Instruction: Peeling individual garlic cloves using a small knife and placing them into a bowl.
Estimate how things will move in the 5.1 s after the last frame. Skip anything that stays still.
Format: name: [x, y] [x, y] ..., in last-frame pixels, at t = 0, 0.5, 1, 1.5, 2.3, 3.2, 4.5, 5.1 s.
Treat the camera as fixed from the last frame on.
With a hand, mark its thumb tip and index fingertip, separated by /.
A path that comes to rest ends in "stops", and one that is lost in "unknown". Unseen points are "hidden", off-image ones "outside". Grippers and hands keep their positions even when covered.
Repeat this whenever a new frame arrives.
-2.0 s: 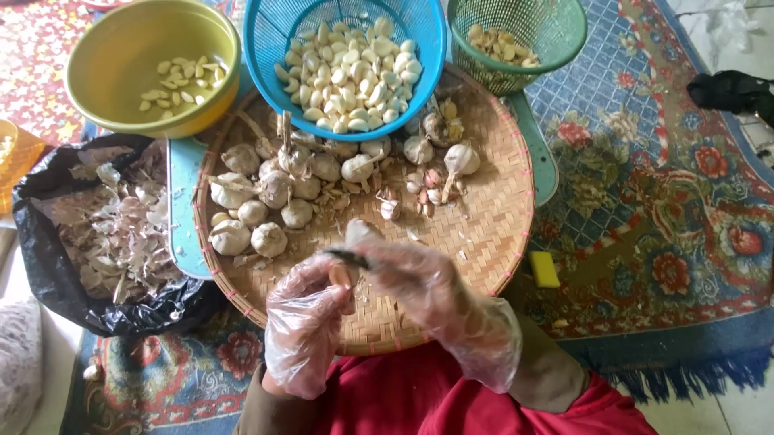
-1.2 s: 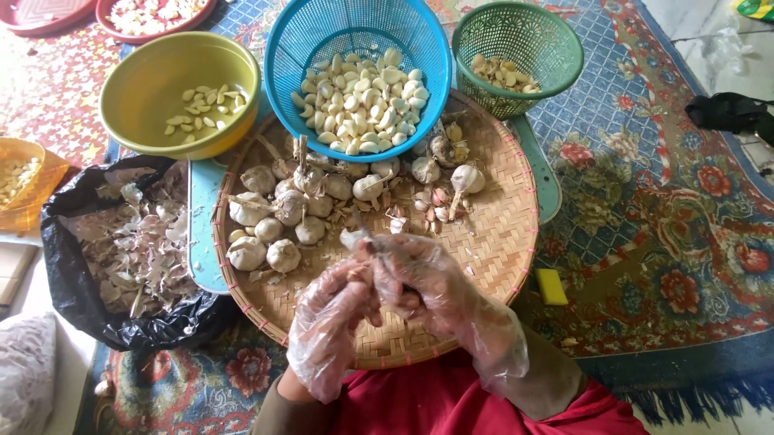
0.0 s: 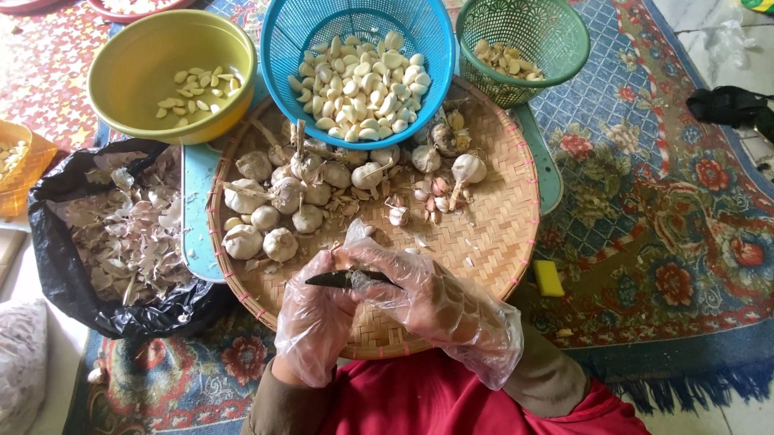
small dark knife: [339, 279] [337, 285] [333, 288] [330, 290] [364, 238] [336, 274] [351, 280] [347, 258]
garlic clove: [342, 257] [342, 260] hidden hidden [335, 270] hidden hidden [353, 278]
left hand: [329, 252]/[339, 256] [324, 255]/[338, 256] [328, 258]/[333, 259] [330, 260]/[334, 262] [319, 256]/[335, 253] [350, 285]/[327, 243] [355, 295]/[348, 255] [358, 289]/[358, 290]
right hand: [357, 292]/[347, 250] [362, 297]/[351, 258] [360, 303]/[347, 266] [357, 301]/[346, 271] [389, 270]/[368, 225] [362, 295]/[346, 247] [380, 300]/[356, 268] [377, 277]/[360, 255]

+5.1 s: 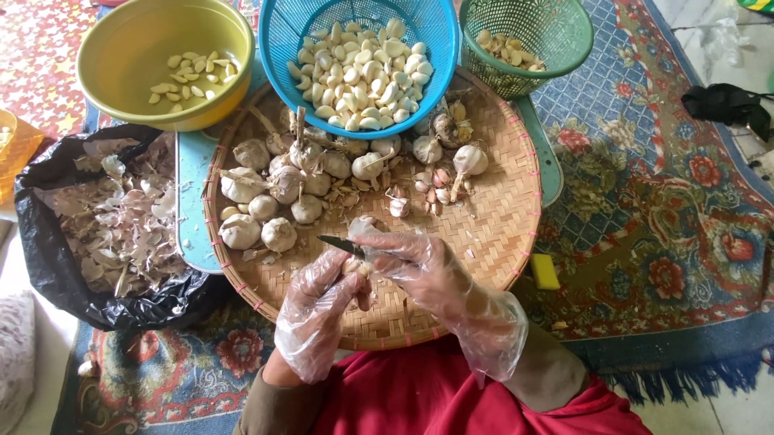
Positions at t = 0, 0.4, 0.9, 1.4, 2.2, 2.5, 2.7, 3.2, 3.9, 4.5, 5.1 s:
small dark knife: [347, 247] [348, 248] [349, 250] [335, 265] [329, 284] [325, 278] [327, 266] [371, 170] [331, 231] [350, 192] [357, 238]
garlic clove: [354, 267] [341, 266] [350, 259] [348, 279] [332, 263] [328, 259] [328, 250] [329, 225] [331, 222] [331, 231] [339, 235]
left hand: [359, 278]/[360, 279] [338, 275]/[347, 262] [361, 277]/[326, 221] [346, 279]/[333, 248] [333, 282]/[329, 241] [341, 275]/[323, 247] [341, 264]/[322, 245] [319, 243]/[329, 209] [330, 218]/[354, 198] [327, 231]/[338, 204] [337, 245]/[328, 195]
right hand: [378, 266]/[361, 244] [399, 283]/[363, 230] [377, 270]/[352, 244] [366, 278]/[341, 254] [354, 303]/[343, 248] [355, 300]/[335, 261] [361, 301]/[347, 252] [401, 206]/[382, 165] [358, 243]/[336, 204] [370, 209]/[342, 185] [395, 252]/[372, 199]

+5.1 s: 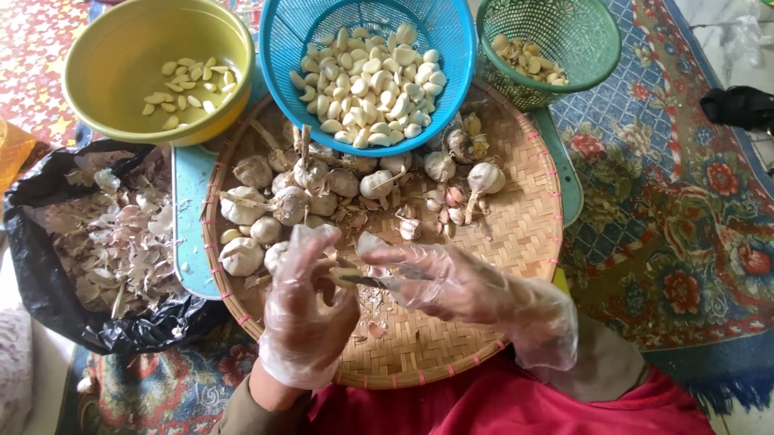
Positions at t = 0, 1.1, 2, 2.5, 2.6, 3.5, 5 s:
small dark knife: [364, 280] [411, 235] [366, 278] [373, 226] [370, 228] [342, 256] [378, 267]
garlic clove: [345, 275] [359, 312] [336, 302] [342, 278] [348, 276] [308, 270] hidden
left hand: [341, 281]/[333, 237] [358, 324]/[312, 265] [336, 319]/[322, 284] [311, 286]/[315, 247] [335, 281]/[334, 242] [338, 272]/[320, 247] [246, 14]/[225, 6]
right hand: [405, 294]/[381, 239] [410, 286]/[402, 250] [341, 317]/[331, 284] [361, 263]/[363, 293] [356, 256]/[380, 288] [368, 263]/[338, 253] [450, 278]/[397, 255]

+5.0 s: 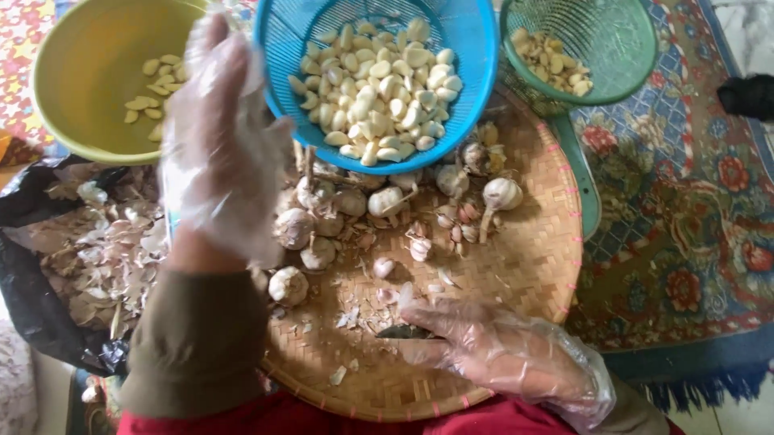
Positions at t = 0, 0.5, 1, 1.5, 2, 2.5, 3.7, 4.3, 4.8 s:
small dark knife: [403, 332] [468, 259] [467, 279] [402, 381] [402, 367] [369, 362] [370, 381] [413, 338] [377, 375]
garlic clove: [387, 296] [387, 296] [387, 296] [377, 320] hidden hidden hidden [363, 320] [363, 318]
left hand: [248, 65]/[216, 26] [360, 322]/[372, 306] [397, 311]/[409, 287] [378, 355]/[393, 319] [380, 341]/[384, 340] [379, 341]/[388, 325] [370, 346]/[376, 344] [368, 349]/[373, 326] [364, 342]/[365, 315]
right hand: [482, 347]/[423, 319] [493, 288]/[469, 243] [488, 303]/[468, 263] [435, 391]/[381, 346] [425, 367]/[461, 355] [395, 368]/[373, 334] [398, 395]/[382, 362] [490, 347]/[427, 309] [403, 389]/[387, 348]

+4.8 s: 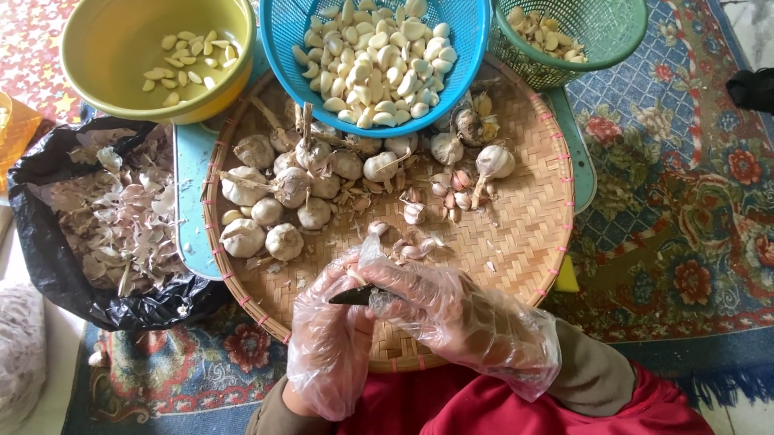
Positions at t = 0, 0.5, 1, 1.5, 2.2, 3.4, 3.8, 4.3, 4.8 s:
small dark knife: [357, 296] [361, 281] [395, 252] [357, 300] [394, 241] [369, 279] [379, 292] [374, 288] [372, 296]
garlic clove: [356, 274] [358, 275] [361, 275] [361, 278] [365, 285] [366, 289] [371, 284] hidden hidden
left hand: [350, 280]/[354, 259] [368, 305]/[370, 288] [358, 282]/[364, 255] [352, 278]/[362, 266] [361, 288]/[362, 267] [358, 291]/[361, 267] [366, 296]/[364, 284] [370, 303]/[373, 282] [373, 304]/[362, 268]
right hand: [383, 314]/[367, 269] [396, 304]/[379, 265] [447, 264]/[429, 214] [385, 312]/[381, 272] [423, 262]/[393, 227] [398, 294]/[367, 262] [436, 277]/[379, 252] [404, 295]/[375, 277] [404, 305]/[368, 287]

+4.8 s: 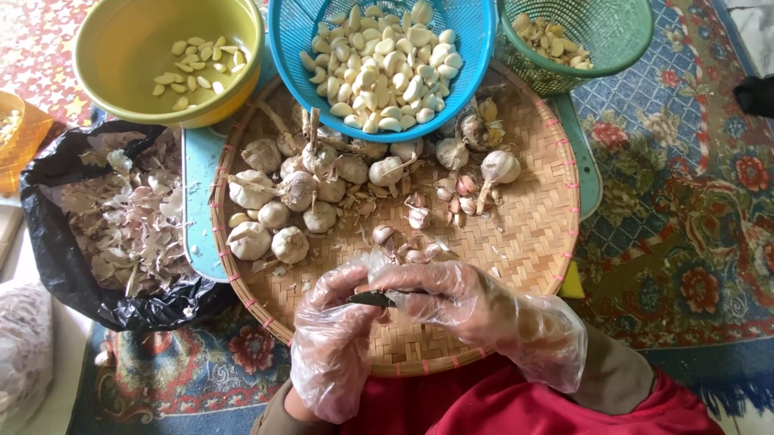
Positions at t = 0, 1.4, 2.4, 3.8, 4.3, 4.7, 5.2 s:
small dark knife: [373, 298] [364, 312] [378, 283] [460, 256] [421, 257] [484, 191] [359, 293]
garlic clove: hidden hidden [354, 290] [332, 233] hidden hidden hidden
garlic clove: [383, 234] [383, 234] [383, 234] [383, 234] [383, 234] [375, 238] [362, 244]
left hand: [374, 307]/[363, 271] [373, 316]/[357, 284] [365, 308]/[342, 280] [330, 240]/[331, 221] [375, 130]/[376, 112] [392, 201]/[389, 199] [355, 251]/[361, 233]
right hand: [404, 307]/[369, 290] [397, 317]/[369, 274] [408, 296]/[379, 272] [442, 277]/[423, 248] [472, 247]/[442, 237] [484, 219]/[462, 172] [377, 309]/[361, 237]

